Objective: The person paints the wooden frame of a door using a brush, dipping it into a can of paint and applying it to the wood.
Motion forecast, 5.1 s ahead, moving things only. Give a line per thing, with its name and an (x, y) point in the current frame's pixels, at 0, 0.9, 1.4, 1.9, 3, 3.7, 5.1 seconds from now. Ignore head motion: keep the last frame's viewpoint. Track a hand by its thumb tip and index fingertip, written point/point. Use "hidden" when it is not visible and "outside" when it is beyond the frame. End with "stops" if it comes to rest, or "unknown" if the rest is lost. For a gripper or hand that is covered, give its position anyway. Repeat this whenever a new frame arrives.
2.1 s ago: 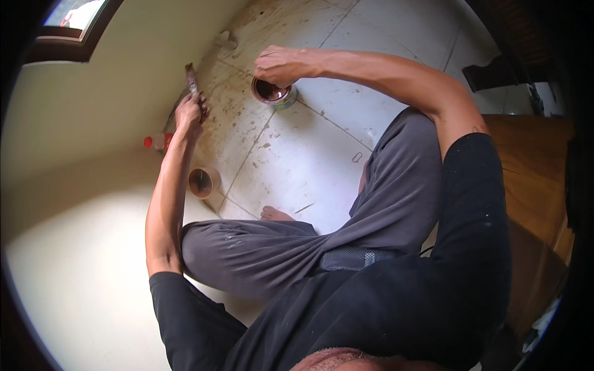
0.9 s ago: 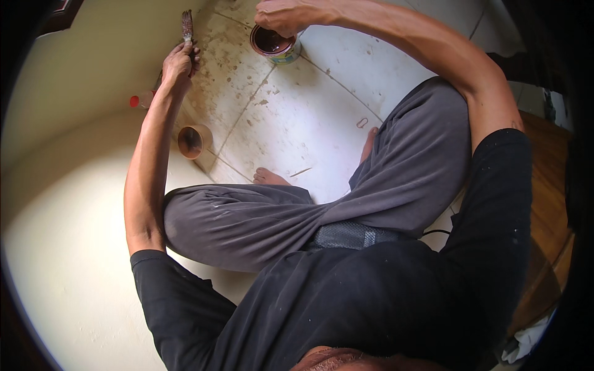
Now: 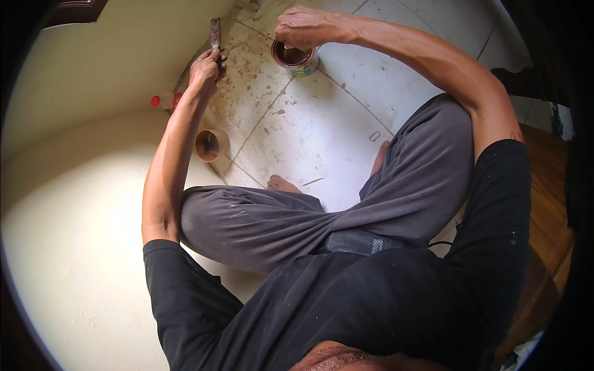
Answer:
paintbrush with orange-tipped handle: (215, 43) (215, 41) (216, 41) (216, 42) (214, 42) (215, 42) (244, 20)
flat wooden stir stick: hidden hidden hidden (288, 46) hidden hidden (314, 41)
left hand: (217, 48)/(222, 48) (218, 46)/(224, 48) (218, 46)/(224, 47) (217, 46)/(223, 47) (216, 47)/(222, 49) (217, 47)/(223, 49) (244, 23)/(250, 24)
right hand: (292, 38)/(293, 34) (290, 34)/(292, 31) (291, 34)/(292, 30) (291, 41)/(293, 33) (292, 44)/(291, 40) (292, 37)/(293, 35) (319, 33)/(322, 28)

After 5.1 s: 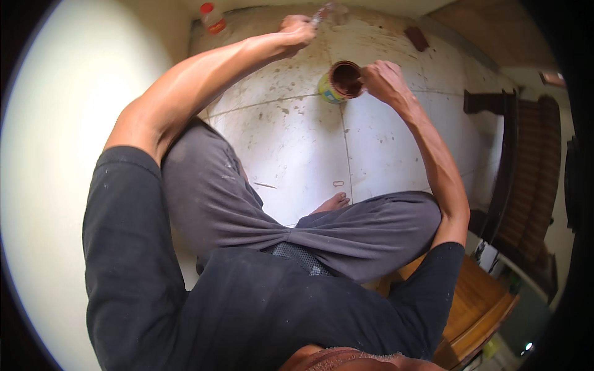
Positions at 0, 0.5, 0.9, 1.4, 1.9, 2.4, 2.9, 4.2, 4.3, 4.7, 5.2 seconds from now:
paintbrush with orange-tipped handle: (317, 19) (300, 15) (295, 3) (291, 5) (293, 8) stops
left hand: (316, 20)/(316, 25) (302, 18)/(302, 22) (290, 9)/(291, 13) (287, 10)/(288, 13) (290, 14)/(290, 18) (288, 12)/(289, 15) (288, 12)/(289, 15) (292, 16)/(291, 21) stops
right hand: (365, 80)/(369, 78) (357, 68)/(359, 68) (343, 69)/(344, 66) (340, 58)/(345, 55) (339, 69)/(345, 70) (340, 69)/(341, 64) (339, 60)/(343, 57) (337, 71)/(343, 69) (341, 70)/(347, 69) (345, 68)/(349, 65) (342, 64)/(347, 63)

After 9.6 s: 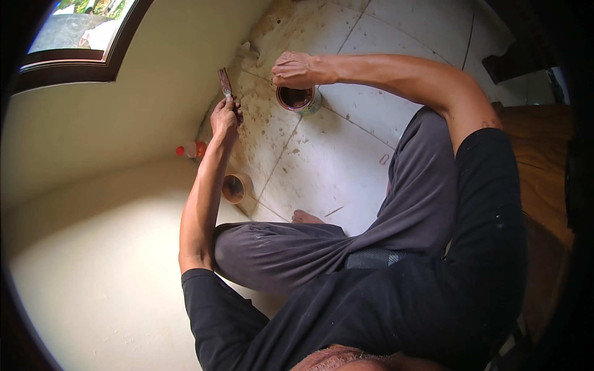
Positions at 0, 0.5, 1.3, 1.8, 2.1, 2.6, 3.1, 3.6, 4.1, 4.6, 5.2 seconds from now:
right hand: (284, 84)/(289, 79) (282, 92)/(286, 87) (289, 95)/(290, 90) (288, 97)/(290, 92) (288, 100)/(290, 95) (291, 94)/(290, 89) (289, 84)/(291, 79) (288, 93)/(288, 88) (288, 92)/(291, 87) (289, 86)/(291, 81) (287, 95)/(291, 90)

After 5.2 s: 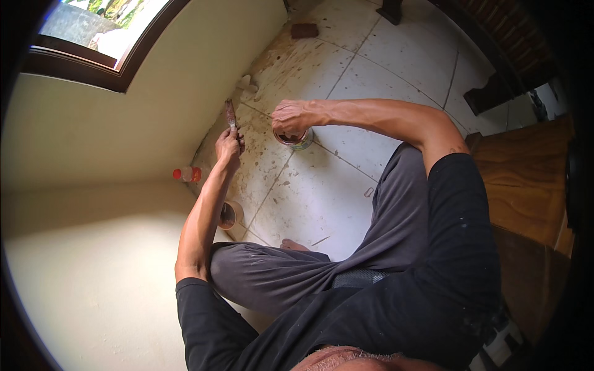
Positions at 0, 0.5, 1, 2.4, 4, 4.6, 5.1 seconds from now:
flat wooden stir stick: hidden hidden hidden (297, 132) (294, 130) (289, 113) (289, 140)
right hand: (284, 129)/(288, 124) (285, 121)/(288, 117) (281, 123)/(285, 119) (287, 117)/(289, 114) (303, 110)/(307, 107) (293, 94)/(295, 90) (299, 121)/(303, 119)

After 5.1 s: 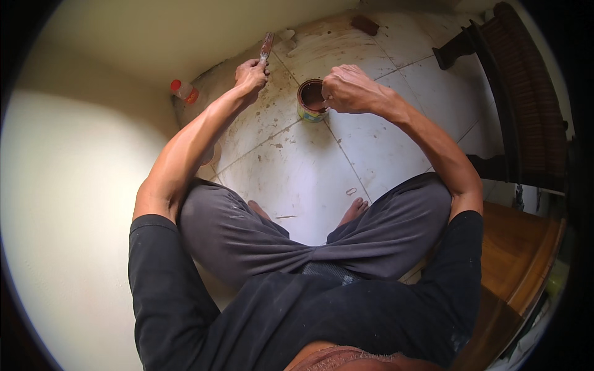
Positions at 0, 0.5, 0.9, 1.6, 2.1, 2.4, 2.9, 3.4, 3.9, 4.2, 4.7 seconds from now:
paintbrush with orange-tipped handle: (264, 57) (252, 51) (246, 40) (244, 32) (254, 35) (264, 25) (329, 63) (384, 42) (394, 50) (424, 33) (518, 37)
open can of brown paint: (313, 100) (313, 100) (313, 100) (313, 100) (313, 100) (313, 100) (313, 100) (312, 102) (312, 101) (300, 80) hidden
flat wooden stir stick: (321, 105) (330, 82) (320, 65) (205, 144) (207, 139) (207, 139) (207, 139) (207, 139) (207, 139) (207, 139) hidden
left hand: (266, 59)/(269, 64) (254, 52)/(254, 58) (247, 41)/(250, 44) (245, 36)/(250, 40) (246, 39)/(256, 40) (259, 30)/(258, 28) (327, 58)/(323, 49) (306, 125)/(289, 92) (320, 119)/(312, 92) (305, 106)/(294, 75) outside
right hand: (335, 94)/(340, 95) (349, 63)/(355, 62) (339, 43)/(345, 48) (212, 137)/(217, 122) (229, 130)/(233, 117) (292, 50)/(285, 45) (340, 61)/(339, 61) (379, 43)/(384, 38) (386, 49)/(393, 45) (421, 26)/(428, 28) (521, 31)/(519, 40)

